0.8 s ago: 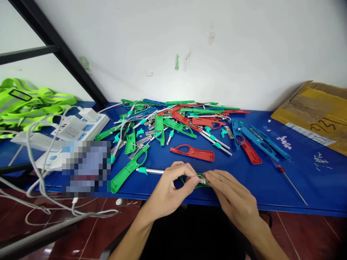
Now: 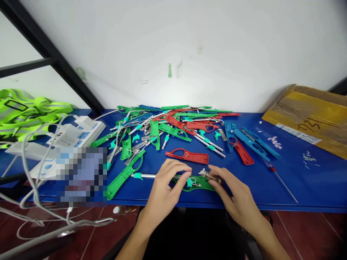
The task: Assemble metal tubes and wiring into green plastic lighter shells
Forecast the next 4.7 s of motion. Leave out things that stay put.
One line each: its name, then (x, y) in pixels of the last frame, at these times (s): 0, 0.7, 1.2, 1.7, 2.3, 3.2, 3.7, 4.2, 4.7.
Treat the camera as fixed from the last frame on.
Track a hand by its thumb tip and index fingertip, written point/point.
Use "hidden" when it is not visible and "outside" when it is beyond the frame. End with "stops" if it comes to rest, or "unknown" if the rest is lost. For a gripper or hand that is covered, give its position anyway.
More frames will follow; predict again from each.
metal tube with teal collar and wiring: (152, 176) (142, 174) (136, 174) (140, 174) (140, 175) (138, 177) (141, 178) stops
small clear gas tank: (211, 176) (206, 179) (206, 179) (206, 180) (205, 180) (208, 179) (207, 178) stops
left hand: (190, 172)/(193, 172) (191, 173)/(192, 173) (197, 172)/(194, 181) (193, 172)/(193, 181) (180, 173)/(181, 177) (179, 178)/(182, 180) stops
right hand: (212, 180)/(205, 168) (213, 183)/(203, 176) (218, 184)/(205, 176) (217, 186)/(204, 178) (215, 186)/(203, 179) (216, 183)/(205, 175) (215, 184)/(204, 174) (215, 188)/(204, 176) (215, 190)/(205, 175)

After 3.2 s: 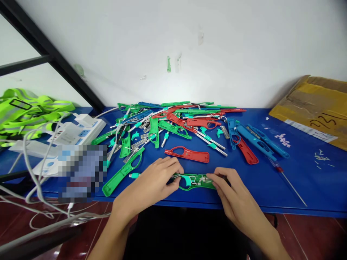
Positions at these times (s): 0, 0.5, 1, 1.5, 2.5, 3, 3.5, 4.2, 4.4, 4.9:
green lighter shell half with teal trigger: (197, 182) (198, 182) (196, 181) (197, 181) (195, 182) (194, 182) (202, 181) (206, 184) (200, 183) (205, 183)
metal tube with teal collar and wiring: (137, 176) (140, 176) (140, 176) (141, 176) (142, 177) (143, 177) (145, 177) (148, 176) (138, 175) (145, 178)
small clear gas tank: (208, 179) (207, 177) (205, 180) (205, 179) (203, 179) (201, 178) (211, 176) (211, 180) (208, 180) (211, 180)
left hand: (178, 177)/(181, 179) (179, 176)/(181, 177) (179, 176)/(181, 177) (179, 176)/(182, 177) (179, 176)/(182, 177) (179, 177)/(182, 178) (195, 172)/(191, 175) (193, 172)/(191, 182) (190, 171)/(187, 180) (191, 173)/(190, 181)
right hand: (218, 184)/(206, 175) (217, 184)/(205, 173) (216, 188)/(204, 176) (216, 190)/(205, 175) (219, 200)/(200, 186) (215, 196)/(198, 180) (221, 176)/(217, 176) (214, 181)/(210, 182) stops

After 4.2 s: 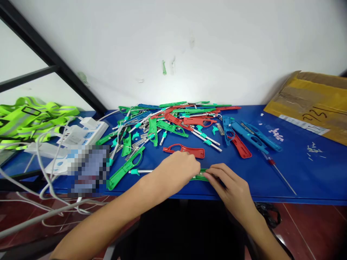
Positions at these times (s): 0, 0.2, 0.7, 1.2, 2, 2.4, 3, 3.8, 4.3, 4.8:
green lighter shell half with teal trigger: (201, 177) (195, 177) (200, 177) (193, 175) (190, 177) (191, 177) (189, 178) (190, 178) (190, 179) (187, 176)
metal tube with teal collar and wiring: (147, 171) (138, 171) (145, 174) (132, 182) (135, 181) (136, 181) (136, 181) (138, 181) (139, 181) (136, 178)
small clear gas tank: (205, 173) (202, 173) (204, 173) (202, 173) (198, 169) stops
left hand: (189, 167)/(187, 176) (186, 166)/(183, 174) (187, 168)/(186, 175) (183, 166)/(184, 170) (184, 170)/(186, 172) (184, 171)/(186, 172) (185, 171)/(185, 172) (184, 170)/(185, 173) (185, 171)/(186, 175) (186, 169)/(187, 168)
right hand: (207, 174)/(204, 175) (207, 174)/(204, 176) (206, 174)/(204, 175) (204, 178)/(201, 176) (199, 171)/(195, 169) (199, 172)/(196, 169) (199, 172)/(196, 170) (198, 173)/(195, 172) (198, 175)/(194, 175) (197, 175)/(193, 170)

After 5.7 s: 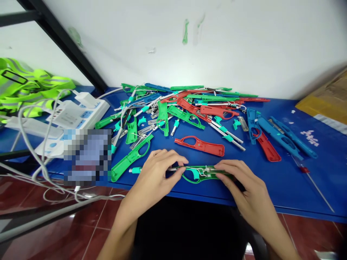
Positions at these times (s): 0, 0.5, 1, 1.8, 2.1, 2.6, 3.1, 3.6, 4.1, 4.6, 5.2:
metal tube with teal collar and wiring: (140, 170) (138, 176) (141, 176) (145, 177) (145, 176) (152, 165) (154, 163) (154, 162) (156, 163) (156, 163) (151, 162)
left hand: (183, 167)/(188, 167) (186, 185)/(191, 173) (186, 171)/(191, 171) (192, 167)/(193, 172) (188, 170)/(194, 173) (192, 180)/(197, 162) (192, 182)/(197, 169) (192, 184)/(198, 170) (193, 184)/(198, 166) (194, 183)/(198, 171) (186, 181)/(190, 169)
right hand: (220, 173)/(214, 169) (221, 172)/(214, 167) (221, 172)/(215, 168) (220, 171)/(215, 167) (220, 171)/(216, 167) (223, 173)/(216, 169) (226, 174)/(218, 170) (224, 182)/(215, 171) (226, 187)/(208, 177) (230, 186)/(202, 175) (227, 187)/(200, 177)

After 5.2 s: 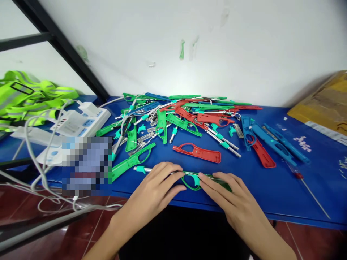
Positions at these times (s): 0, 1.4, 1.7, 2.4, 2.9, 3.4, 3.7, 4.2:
green lighter shell half with teal trigger: (200, 181) (199, 177) (200, 175) (210, 195) (207, 207) stops
metal tube with teal collar and wiring: (149, 170) (141, 171) (141, 167) (153, 171) stops
green lighter cover with slot: (183, 125) (183, 125) (183, 125) (183, 125) (183, 125) (185, 123) (197, 126) (218, 140)
left hand: (183, 188)/(187, 177) (179, 175)/(190, 175) (176, 173)/(188, 168) (190, 188)/(201, 177) (198, 199)/(203, 175) (198, 199)/(198, 170) (193, 194)/(194, 167) (192, 188)/(194, 167)
right hand: (224, 194)/(197, 184) (224, 197)/(211, 183) (229, 194)/(208, 183) (216, 192)/(210, 180) (218, 174)/(209, 163) (199, 128)/(197, 131) (222, 109)/(214, 117) (217, 113)/(219, 112)

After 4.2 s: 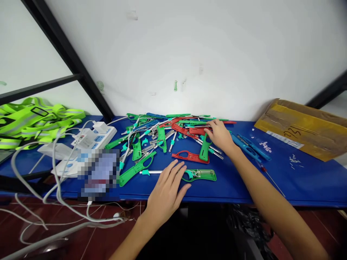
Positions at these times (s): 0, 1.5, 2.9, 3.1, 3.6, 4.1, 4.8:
green lighter shell half with teal trigger: (200, 175) (200, 175) (192, 171) (192, 173) (190, 174) stops
metal tube with teal collar and wiring: (158, 172) (158, 172) (164, 171) (165, 172) (145, 171) stops
plain green lighter cover: (211, 122) (214, 182) (202, 170) (200, 172) (197, 173) (192, 174) (194, 174)
left hand: (188, 184)/(189, 166) (228, 199)/(214, 177) (172, 167)/(177, 162) (172, 170)/(176, 164) (173, 171)/(179, 170) stops
right hand: (204, 126)/(205, 126) (210, 192)/(200, 167) (202, 176)/(200, 164) (201, 178)/(198, 166) (202, 178)/(196, 168) (195, 179)/(190, 168) (197, 178)/(192, 169)

